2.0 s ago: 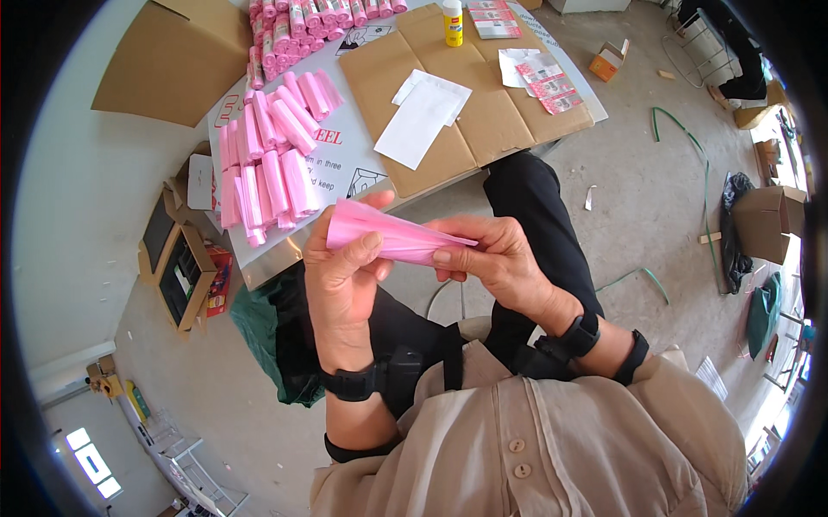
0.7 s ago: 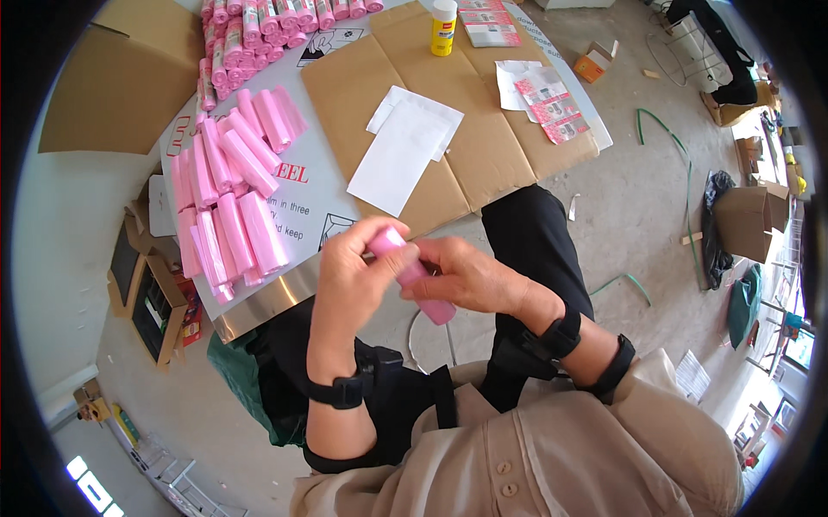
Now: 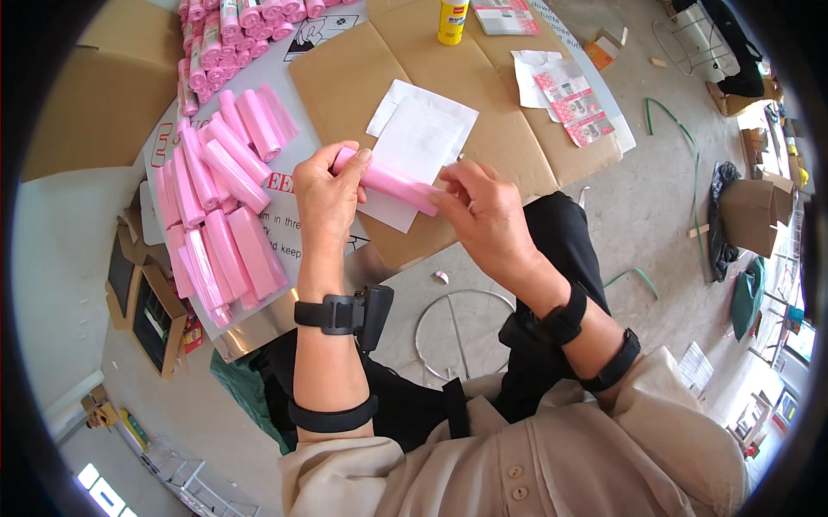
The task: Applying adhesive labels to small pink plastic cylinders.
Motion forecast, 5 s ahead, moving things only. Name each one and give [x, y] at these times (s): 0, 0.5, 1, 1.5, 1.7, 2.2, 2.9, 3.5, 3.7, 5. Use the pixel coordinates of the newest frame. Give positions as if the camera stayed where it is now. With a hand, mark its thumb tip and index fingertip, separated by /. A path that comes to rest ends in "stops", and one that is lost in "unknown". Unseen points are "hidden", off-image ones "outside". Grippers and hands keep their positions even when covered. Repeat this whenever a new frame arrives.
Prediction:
pink plastic bag roll: [387, 181] [388, 180] [387, 180] [385, 180] [387, 181] [384, 176] [387, 171] [389, 153] [481, 46] [279, 434]
pink-printed paper label with white back: [414, 153] [414, 153] [414, 153] [410, 154] [413, 153] [420, 143] [417, 143] [417, 135] [468, 66] [301, 445]
right hand: [434, 197]/[440, 189] [407, 198]/[414, 186] [405, 196]/[413, 187] [403, 195]/[412, 185] [406, 192]/[414, 185] [416, 192]/[414, 189] [400, 218]/[400, 191] [411, 173]/[417, 161] [490, 75]/[495, 64] [378, 442]/[340, 439]

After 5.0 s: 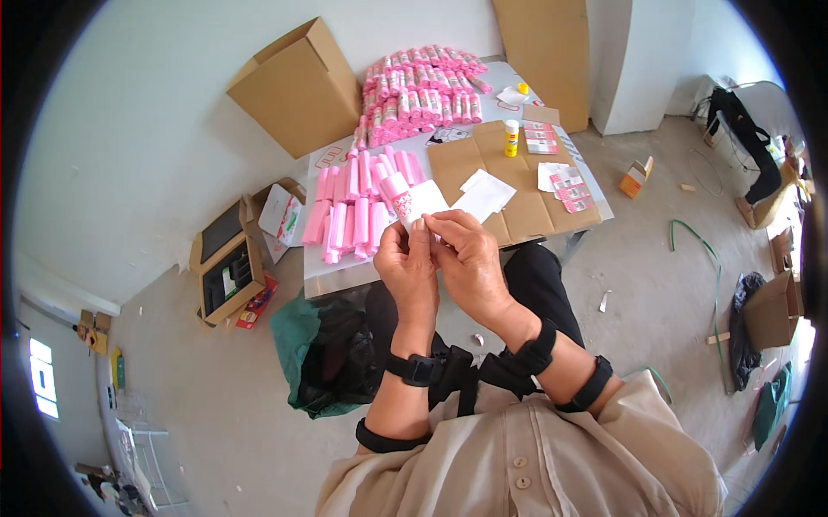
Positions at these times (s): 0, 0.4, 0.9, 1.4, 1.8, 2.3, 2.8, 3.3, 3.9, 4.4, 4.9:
pink plastic bag roll: [405, 211] [384, 236] [412, 221] [427, 214] [403, 239] [402, 239] [396, 243] [399, 240] [394, 242] [392, 245] [383, 252]
pink-printed paper label with white back: [418, 204] [403, 231] [429, 223] [440, 219] [416, 248] [415, 250] [410, 251] [414, 251] [401, 248] stops
left hand: [417, 219]/[422, 221] [386, 240]/[390, 230] [411, 245]/[396, 238] [420, 241]/[409, 248] [403, 259]/[399, 250] [403, 256]/[404, 260] [400, 252]/[393, 255] [404, 256]/[399, 255] [402, 252]/[390, 255] [406, 253]/[386, 257] [387, 251]/[385, 250]
right hand: [435, 242]/[427, 219] [427, 205]/[409, 214] [431, 218]/[426, 211] [446, 212]/[443, 204] [404, 238]/[405, 232] [407, 237]/[404, 240] [405, 240]/[399, 245] [409, 238]/[402, 239] [411, 237]/[401, 253] [411, 240]/[407, 263] [445, 211]/[408, 226]

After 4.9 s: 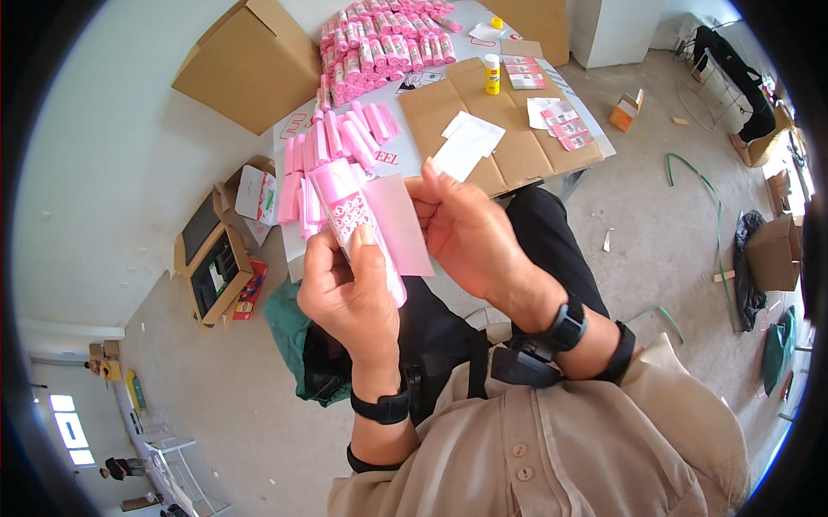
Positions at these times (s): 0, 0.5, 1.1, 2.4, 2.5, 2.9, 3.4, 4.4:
pink plastic bag roll: [357, 230] [373, 235] [381, 231] [401, 211] [404, 214] [406, 206] [405, 198] [418, 198]
pink-printed paper label with white back: [379, 227] [378, 238] [386, 238] [405, 227] [410, 232] [404, 218] [403, 210] [418, 210]
left hand: [361, 227]/[359, 226] [362, 237]/[377, 213] [372, 233]/[385, 217] [395, 211]/[393, 194] [388, 218]/[396, 194] [403, 225]/[392, 196] [387, 228]/[383, 199] [417, 239]/[396, 198]
right hand: [427, 166]/[383, 191] [394, 189]/[336, 222] [403, 185]/[349, 223] [402, 170]/[362, 212] [406, 165]/[363, 208] [406, 163]/[363, 215] [399, 169]/[381, 211] [414, 162]/[384, 218]

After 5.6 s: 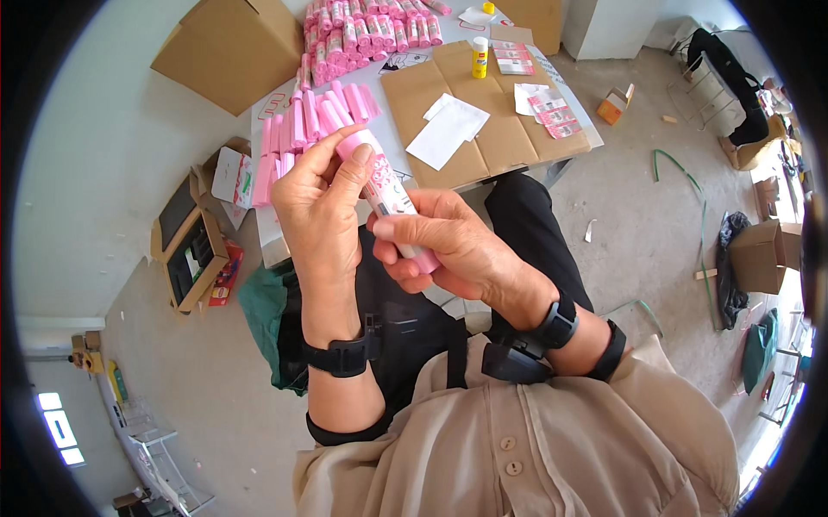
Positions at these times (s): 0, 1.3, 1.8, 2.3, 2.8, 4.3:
pink plastic bag roll: [388, 198] [411, 164] [421, 158] [426, 158] [373, 94] hidden
pink-printed paper label with white back: [389, 200] [412, 165] [423, 160] [426, 158] [374, 95] hidden
pink plastic bag roll: [357, 102] [357, 102] [357, 102] [357, 102] hidden [387, 130]
left hand: [364, 145]/[358, 127] [396, 131]/[391, 127] [403, 132]/[400, 131] [437, 152]/[411, 126] [371, 85]/[375, 97] [381, 142]/[385, 122]
right hand: [381, 231]/[374, 224] [439, 155]/[409, 173] [428, 177]/[419, 176] [431, 184]/[426, 179] [439, 181]/[446, 151] [450, 112]/[429, 118]

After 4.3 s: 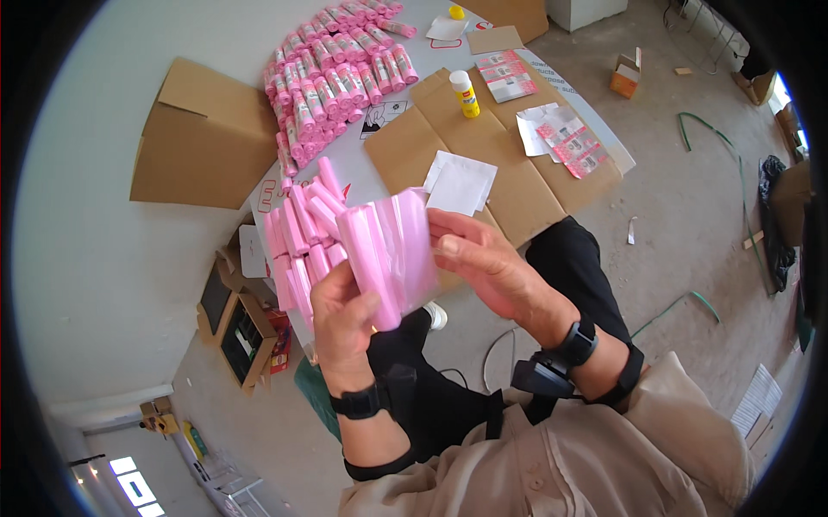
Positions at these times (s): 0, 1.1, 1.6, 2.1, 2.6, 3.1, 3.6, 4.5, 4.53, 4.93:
pink plastic bag roll: [378, 262] [390, 380] [391, 388] [412, 372] [443, 346] [454, 322] [462, 319] [447, 222] stops
left hand: [373, 291]/[375, 246] [408, 390]/[356, 369] [425, 386]/[376, 361] [430, 375]/[382, 345] [433, 362]/[420, 322] [450, 352]/[438, 321] [449, 328]/[448, 316] [426, 205]/[429, 198] [426, 205]/[430, 197] [421, 202]/[418, 195]
right hand: [442, 237]/[424, 218] [442, 389]/[430, 386] [457, 376]/[429, 364] [458, 347]/[438, 349] [439, 310]/[438, 295] [452, 303]/[452, 302] [484, 298]/[480, 289] [478, 235]/[476, 229] [473, 232]/[472, 223] [469, 238]/[463, 228]

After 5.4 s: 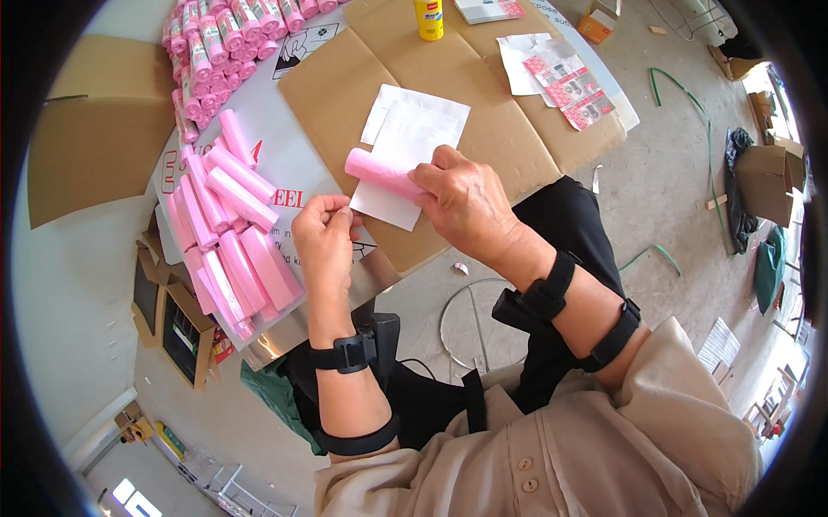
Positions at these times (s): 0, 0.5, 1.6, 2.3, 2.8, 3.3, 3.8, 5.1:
pink plastic bag roll: [392, 178] [394, 177] [395, 167] [441, 76] [310, 310] [294, 438] [367, 508] [403, 479]
pink-printed paper label with white back: [410, 153] [410, 153] [415, 137] [431, 89] [315, 243] [314, 379] [417, 489] [425, 451]
left hand: [345, 210]/[349, 200] [360, 183]/[365, 172] [367, 198]/[370, 176] [399, 190]/[396, 168] [349, 316]/[346, 278] [334, 443]/[349, 398] outside/[375, 489] [443, 465]/[404, 453]
right hand: [427, 192]/[427, 188] [429, 193]/[428, 181] [420, 199]/[423, 186] [466, 113]/[484, 104] [397, 341]/[379, 324] [398, 438]/[377, 466] outside/[401, 487] [415, 510]/[391, 490]

